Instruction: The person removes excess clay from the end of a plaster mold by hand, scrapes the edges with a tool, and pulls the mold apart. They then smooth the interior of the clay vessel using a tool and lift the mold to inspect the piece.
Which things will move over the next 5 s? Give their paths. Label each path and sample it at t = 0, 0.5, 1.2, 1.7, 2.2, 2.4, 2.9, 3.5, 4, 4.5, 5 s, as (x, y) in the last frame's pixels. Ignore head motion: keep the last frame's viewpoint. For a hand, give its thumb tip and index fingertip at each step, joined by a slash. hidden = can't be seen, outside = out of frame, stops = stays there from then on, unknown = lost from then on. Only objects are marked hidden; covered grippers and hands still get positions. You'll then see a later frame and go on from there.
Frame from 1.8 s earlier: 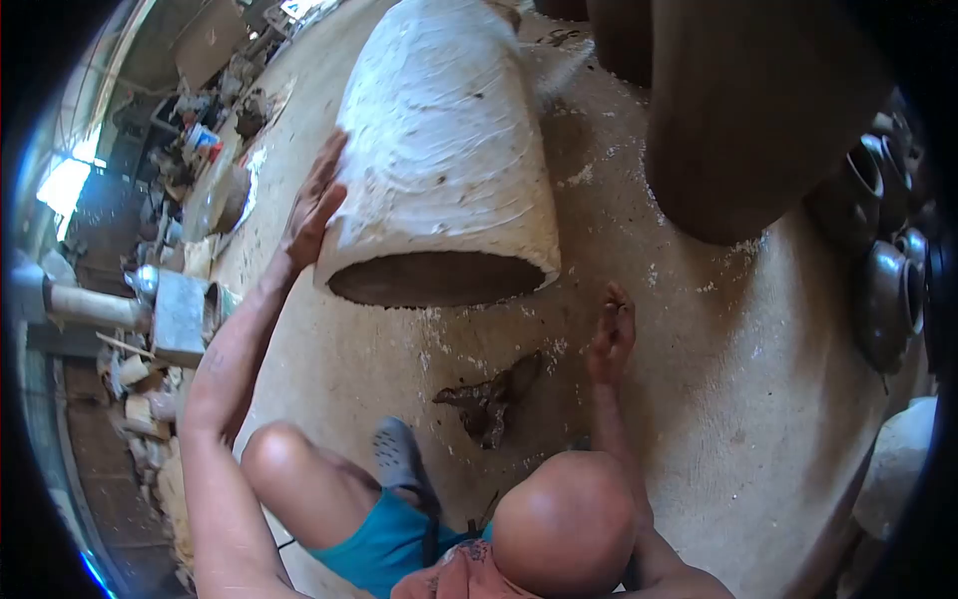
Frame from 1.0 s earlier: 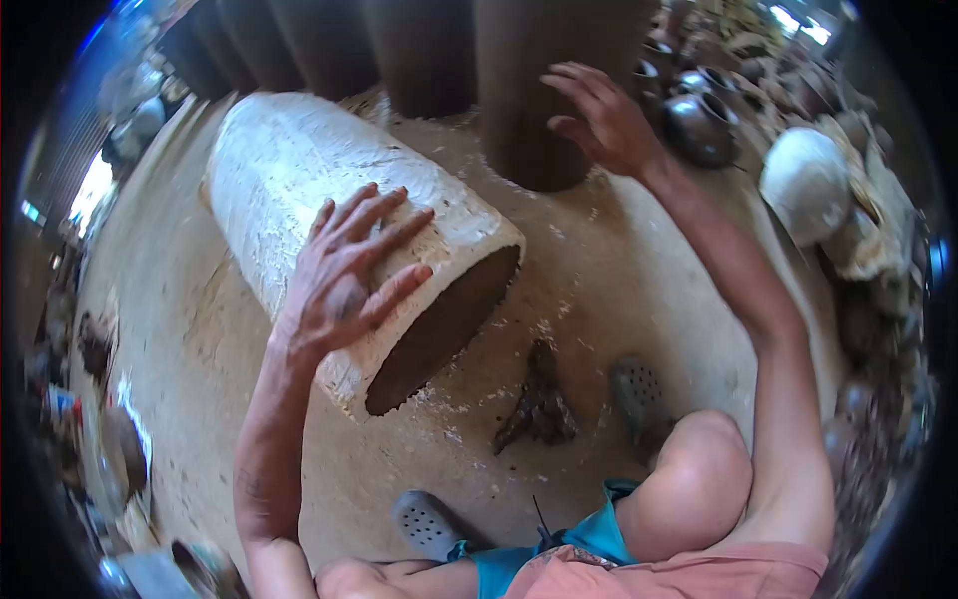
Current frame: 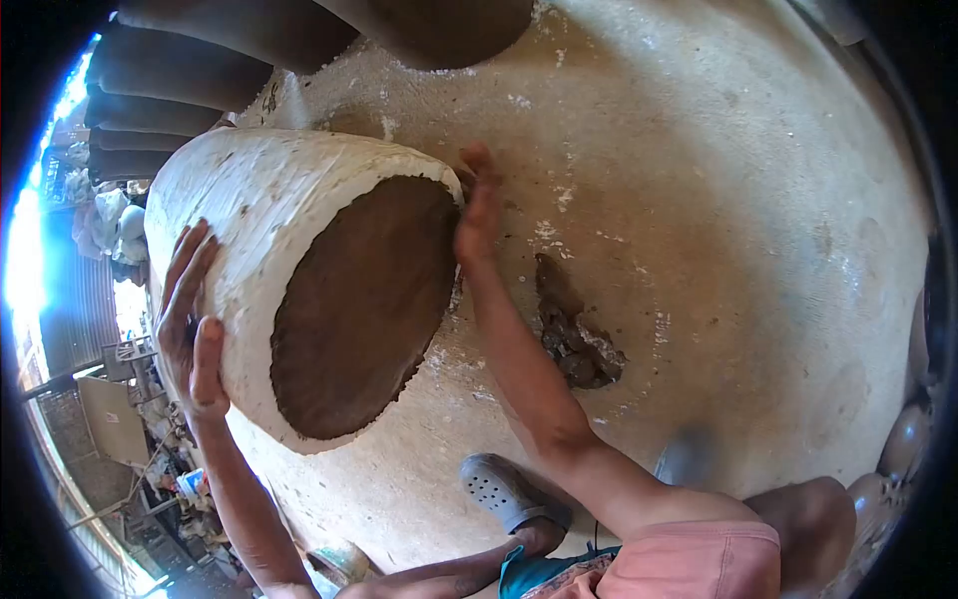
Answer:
left hand: (212, 319)/(209, 236) (204, 316)/(203, 234) (203, 322)/(202, 240) (197, 328)/(197, 248) (186, 330)/(188, 249) (179, 333)/(180, 252) (173, 322)/(179, 243) (178, 329)/(184, 253) (191, 338)/(231, 304) (209, 348)/(191, 282) (194, 328)/(193, 272)
right hand: (508, 173)/(491, 144) (500, 183)/(497, 144) (460, 280)/(488, 222) unknown

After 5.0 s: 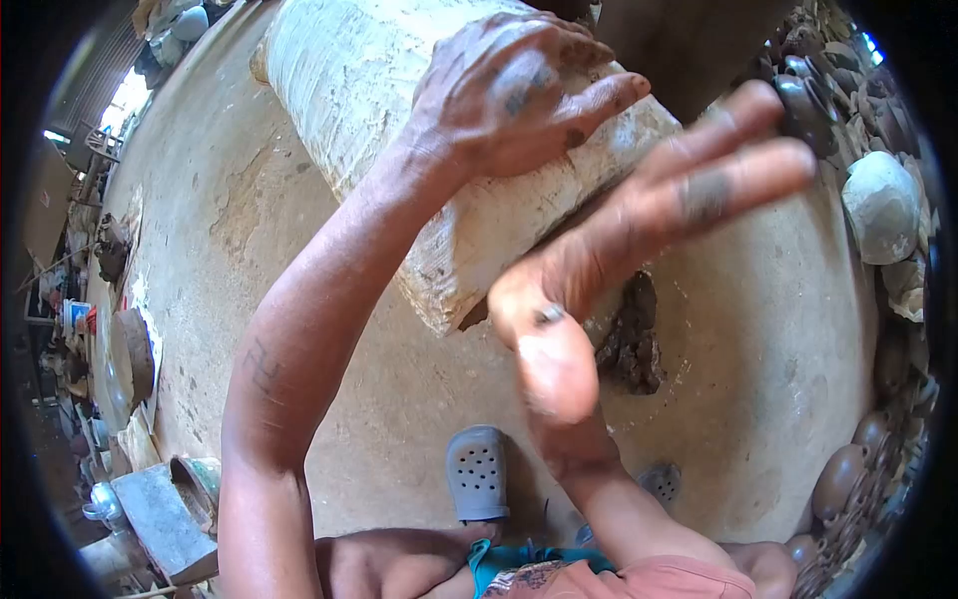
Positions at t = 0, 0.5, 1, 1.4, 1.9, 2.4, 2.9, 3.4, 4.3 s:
left hand: (635, 94)/(602, 56) (629, 81)/(591, 45) (621, 84)/(595, 44) (629, 87)/(603, 47) (615, 81)/(599, 45) (618, 84)/(596, 41) (603, 72)/(588, 40) (562, 55)/(561, 38) (577, 54)/(585, 28)
right hand: (600, 368)/(819, 186) (801, 268)/(848, 138) (811, 203)/(824, 137) (755, 108)/(768, 89) (766, 166)/(771, 139) (700, 156)/(717, 138) (707, 204)/(703, 181) (675, 211)/(681, 190) (656, 199)/(676, 188)

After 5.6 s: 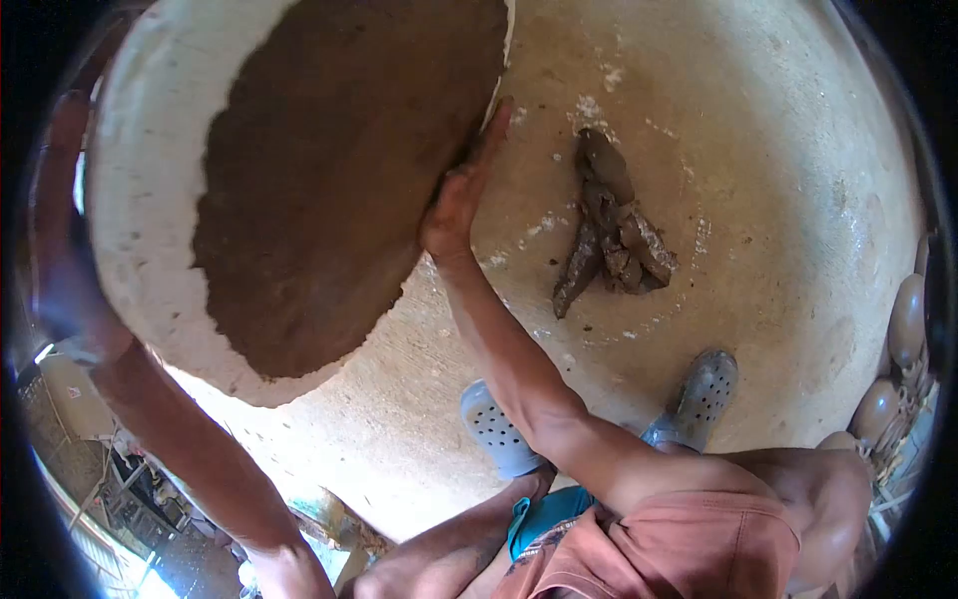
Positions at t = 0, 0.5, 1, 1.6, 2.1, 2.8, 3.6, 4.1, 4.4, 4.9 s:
right hand: (476, 176)/(518, 109) (458, 266)/(511, 175) (426, 320)/(487, 203) (379, 348)/(505, 218) (387, 314)/(391, 294) (563, 226)/(569, 201) (614, 225)/(639, 185) unknown

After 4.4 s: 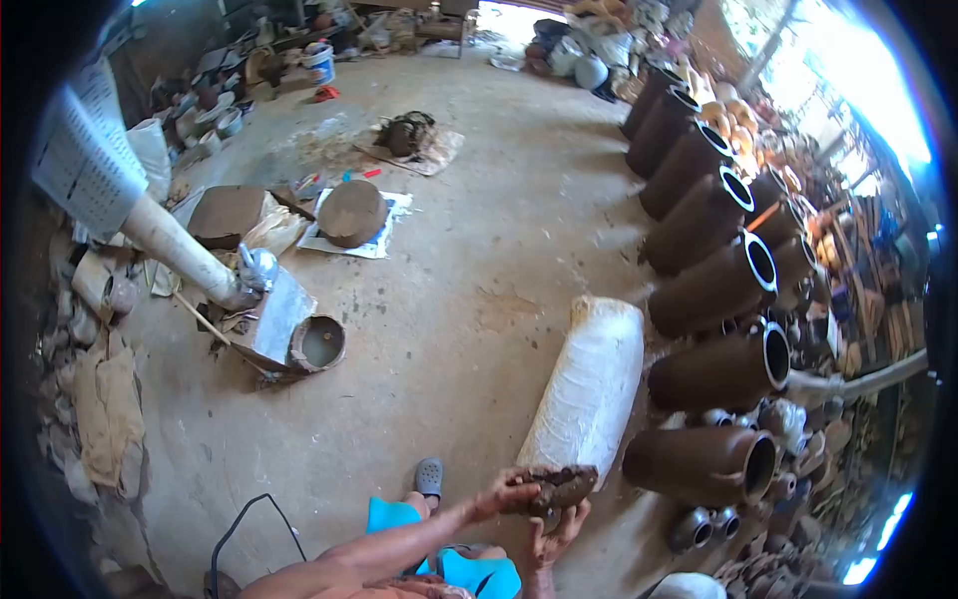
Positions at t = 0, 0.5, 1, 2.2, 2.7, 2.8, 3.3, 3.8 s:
lump of wet brown clay scraps: (555, 490) (458, 283) (412, 98) hidden hidden hidden hidden hidden
pink-red rectangular scraper: (371, 174) (371, 174) (371, 174) (371, 174) (367, 174) (372, 170) (352, 149) hidden
blue half-moon scraper: (347, 175) (347, 175) (347, 175) (347, 175) (347, 175) (347, 175) (339, 169) (302, 186)
left hand: (536, 484)/(554, 469) (452, 280)/(474, 292) (384, 104)/(411, 108) (363, 178)/(359, 181) (363, 165)/(361, 169) (358, 171)/(351, 174) (339, 169)/(336, 168) (306, 184)/(306, 188)
right hand: (537, 511)/(572, 487) (460, 266)/(482, 241) (400, 100)/(422, 85) (372, 163)/(373, 161) (372, 171)/(369, 172) (373, 169)/(372, 170) (354, 148)/(354, 148) (308, 183)/(307, 185)

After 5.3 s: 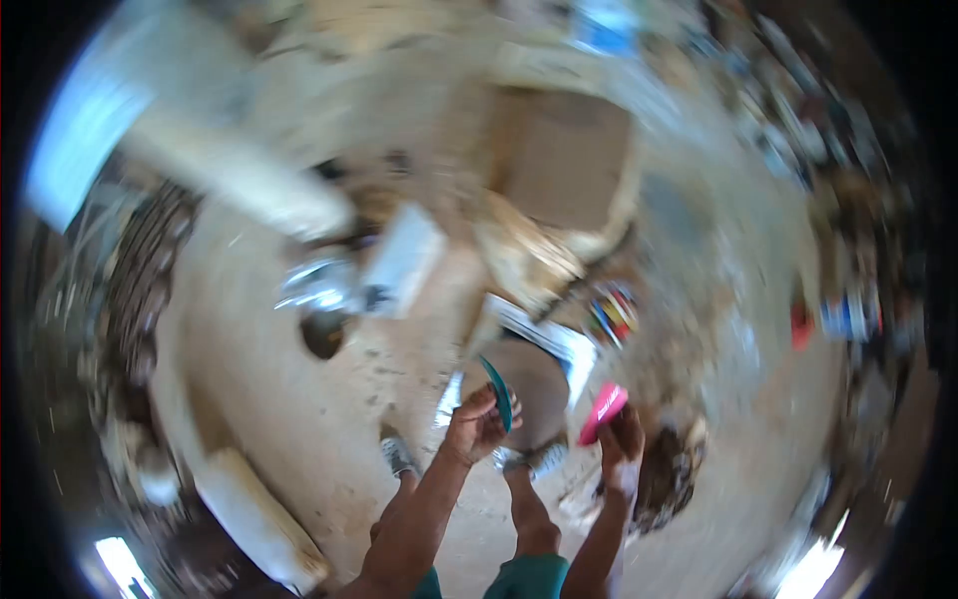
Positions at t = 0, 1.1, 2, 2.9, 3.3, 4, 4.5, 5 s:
pink-red rectangular scraper: (603, 412) (129, 392) (186, 444) (224, 472) (215, 474) (200, 480) (194, 476) (201, 466)
blue half-moon scraper: (498, 392) (216, 556) (188, 476) (233, 417) stops
left hand: (490, 389)/(500, 390) (214, 556)/(215, 551) (186, 477)/(187, 476) (195, 469)/(195, 487) stops
right hand: (602, 420)/(608, 404) (134, 390)/(133, 385) (192, 442)/(192, 445) (230, 473)/(233, 476) (221, 476)/(223, 478) (210, 481)/(209, 485) (205, 474)/(201, 478) (210, 463)/(206, 468)

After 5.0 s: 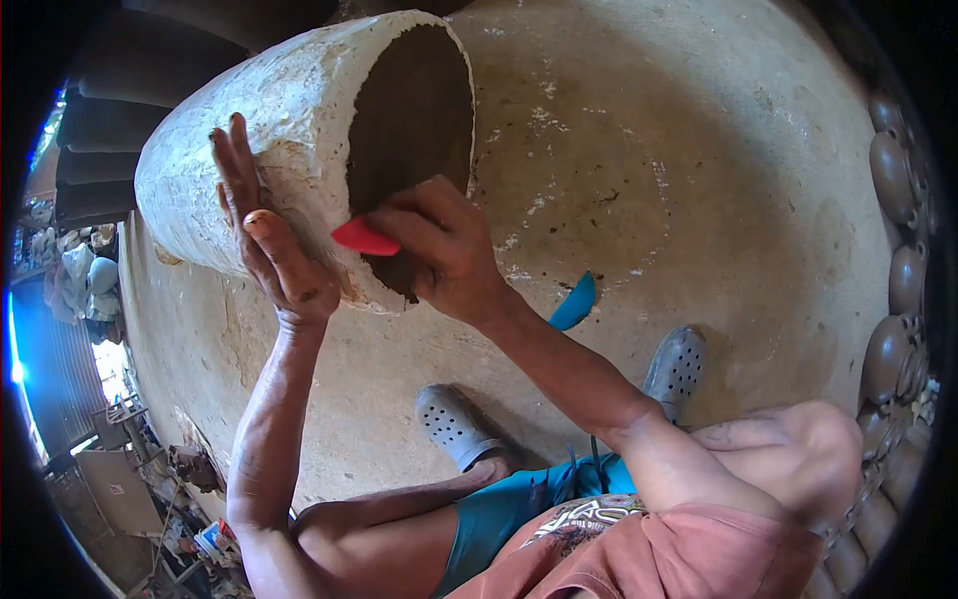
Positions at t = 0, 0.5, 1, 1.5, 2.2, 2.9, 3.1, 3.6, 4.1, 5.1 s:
pink-red rectangular scraper: (364, 237) (456, 234) (498, 76) (471, 131) (456, 233) (367, 203) (321, 72) (472, 54) (367, 231) (500, 162)
left hand: (252, 218)/(239, 116) (305, 256)/(198, 148) (231, 163)/(213, 120) (255, 156)/(229, 108) (225, 167)/(241, 117) (214, 162)/(217, 120) (188, 187)/(183, 88) (212, 173)/(208, 132) (207, 172)/(202, 138) (206, 176)/(202, 140)
right hand: (417, 231)/(380, 211) (452, 271)/(438, 244) (514, 80)/(501, 61) (493, 141)/(478, 123) (461, 244)/(451, 232) (366, 226)/(361, 198) (279, 130)/(301, 74) (476, 60)/(480, 55) (397, 234)/(371, 213) (515, 177)/(503, 151)

